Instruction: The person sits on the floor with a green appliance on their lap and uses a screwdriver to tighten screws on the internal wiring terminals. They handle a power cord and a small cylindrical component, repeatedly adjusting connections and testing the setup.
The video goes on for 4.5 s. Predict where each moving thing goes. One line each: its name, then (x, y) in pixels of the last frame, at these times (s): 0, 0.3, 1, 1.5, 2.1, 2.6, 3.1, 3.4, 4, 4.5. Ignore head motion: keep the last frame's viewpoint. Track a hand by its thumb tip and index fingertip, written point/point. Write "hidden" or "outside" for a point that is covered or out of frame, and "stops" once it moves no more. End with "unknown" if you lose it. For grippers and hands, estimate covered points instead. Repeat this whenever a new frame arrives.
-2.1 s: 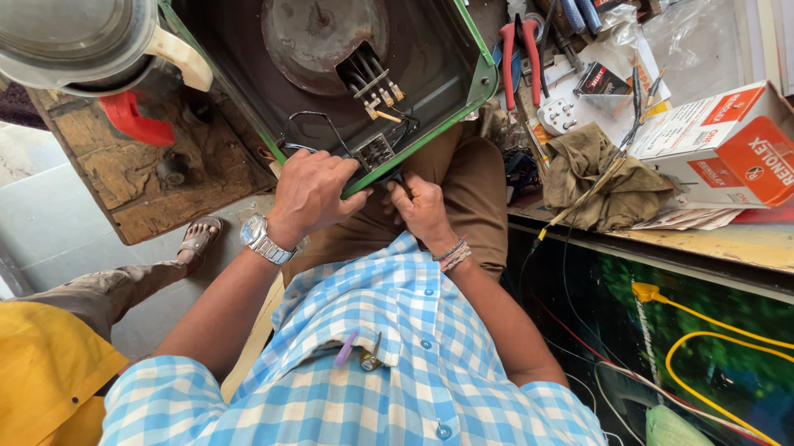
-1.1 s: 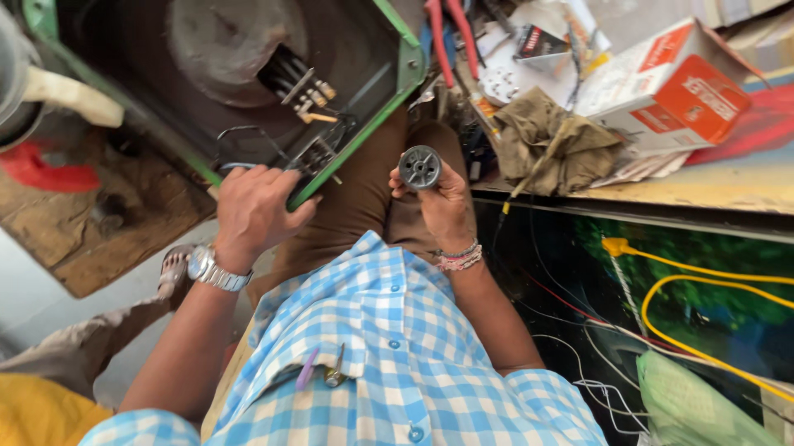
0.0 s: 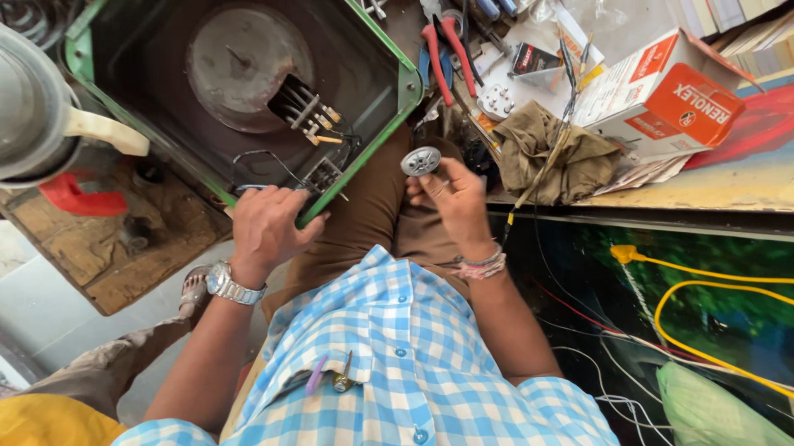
round grey-black control knob: (421, 161) (469, 91) (440, 102) hidden hidden hidden hidden hidden hidden hidden
round black control knob: hidden hidden hidden hidden outside outside (387, 16) outside (382, 213) (351, 203)
left hand: (322, 218)/(305, 203) (320, 218)/(304, 201) (320, 215)/(305, 201) (320, 215)/(302, 199) (316, 211)/(305, 156) (316, 209)/(305, 155) (319, 209)/(307, 159) (319, 212)/(307, 160) (328, 219)/(307, 170) (330, 211)/(313, 174)
right hand: (428, 171)/(421, 163) (472, 104)/(476, 96) (435, 98)/(436, 92) (445, 45)/(443, 34) outside outside (385, 28)/outside (389, 4)/outside (372, 225)/(378, 193) (336, 227)/(365, 186)

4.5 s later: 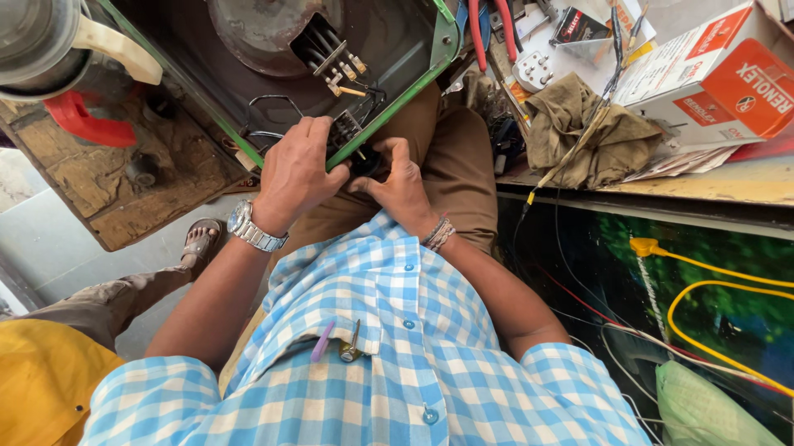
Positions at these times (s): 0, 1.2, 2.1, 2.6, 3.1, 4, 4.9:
two-probe test lead: (593, 124) (593, 124) (593, 124) (593, 124) (593, 124) (593, 124) (510, 128)
left hand: (345, 166)/(330, 124) (350, 161)/(325, 134) (365, 170)/(328, 114) (363, 169)/(329, 114) (323, 190)/(307, 116) (362, 197)/(361, 135) (533, 131)/(534, 143)
right hand: (348, 184)/(383, 145) (369, 153)/(369, 169) (379, 141)/(334, 99) (373, 135)/(333, 96) (361, 169)/(360, 173) (516, 128)/(526, 120) (557, 287)/(578, 279)

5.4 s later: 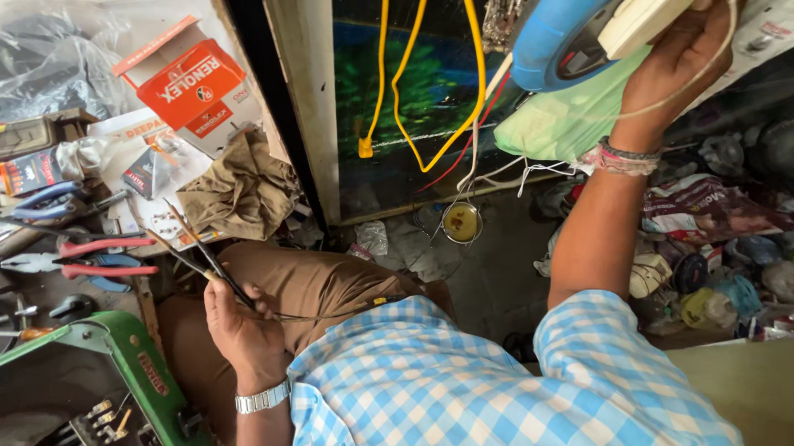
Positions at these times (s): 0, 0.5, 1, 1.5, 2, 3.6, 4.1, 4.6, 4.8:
two-probe test lead: (218, 275) (221, 270) (226, 267) (233, 242) (237, 235) (228, 273) (240, 258) (184, 149) (229, 187)
left hand: (213, 284)/(222, 271) (228, 268)/(238, 259) (228, 262)/(236, 250) (230, 238)/(240, 226) (231, 232)/(243, 219) (233, 277)/(240, 266) (241, 264)/(251, 253) (165, 144)/(174, 143) (224, 250)/(218, 239)

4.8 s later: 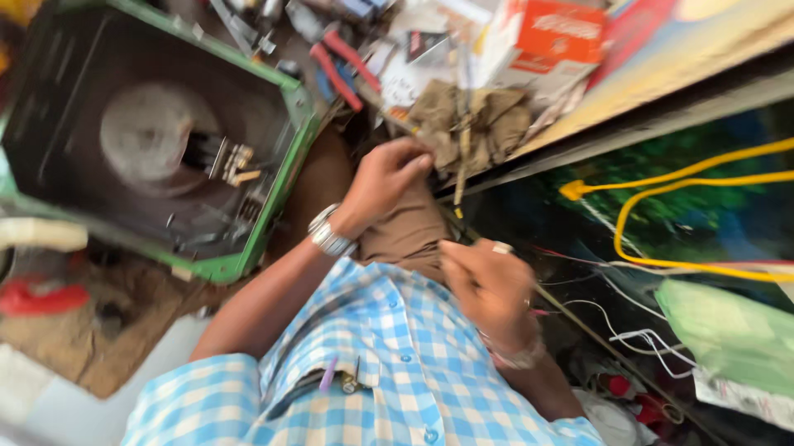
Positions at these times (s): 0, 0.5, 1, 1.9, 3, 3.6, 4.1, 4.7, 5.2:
round black control knob: (280, 219) (281, 216) (276, 213) (277, 218) (279, 219) (281, 218) (263, 216) (274, 216) (278, 213)
left hand: (424, 157)/(424, 145) (268, 250)/(229, 199) (263, 241)/(236, 194) (265, 241)/(240, 196) (263, 241)/(243, 197) (263, 238)/(242, 194) stops
right hand: (456, 257)/(458, 246) (280, 233)/(294, 207) (277, 218)/(282, 202) (288, 226)/(299, 217) (300, 204)/(297, 234) (300, 203)/(301, 228) (287, 227)/(300, 212) (301, 201)/(293, 230) (291, 223)/(301, 220)

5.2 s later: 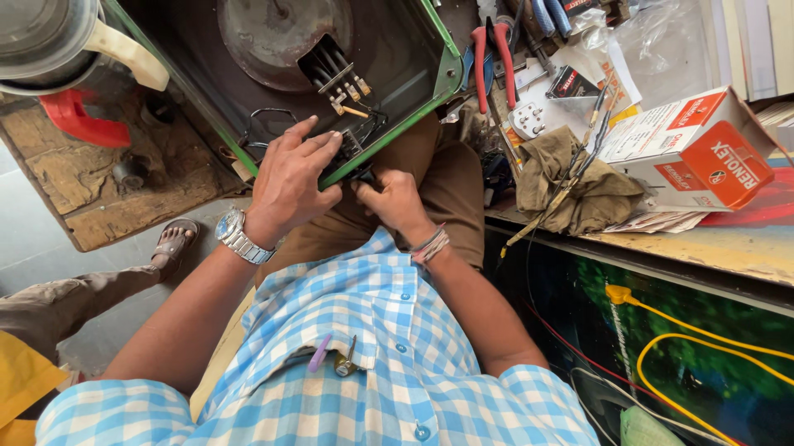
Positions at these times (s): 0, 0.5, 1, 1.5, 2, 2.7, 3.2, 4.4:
orange-handled screwdriver: hidden hidden hidden outside outside outside outside (419, 148)
right hand: (355, 185)/(364, 186) (368, 178)/(359, 188) (435, 128)/(447, 118) (445, 22)/(451, 11) (425, 41)/(411, 20) (428, 29)/(408, 20) outside (386, 160)/(423, 120)

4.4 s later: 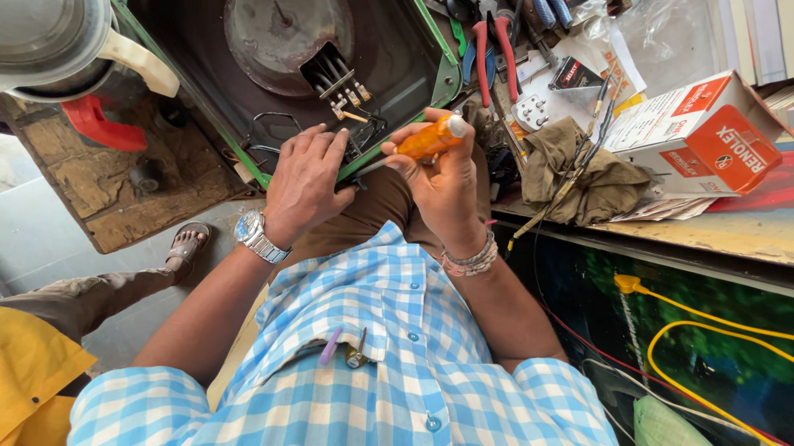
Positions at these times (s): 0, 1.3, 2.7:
orange-handled screwdriver: (422, 144) (320, 111) (359, 115)
left hand: (349, 193)/(342, 129) (351, 192)/(338, 156) (349, 194)/(343, 136)
right hand: (391, 158)/(426, 117) (312, 131)/(321, 70) (334, 127)/(356, 81)

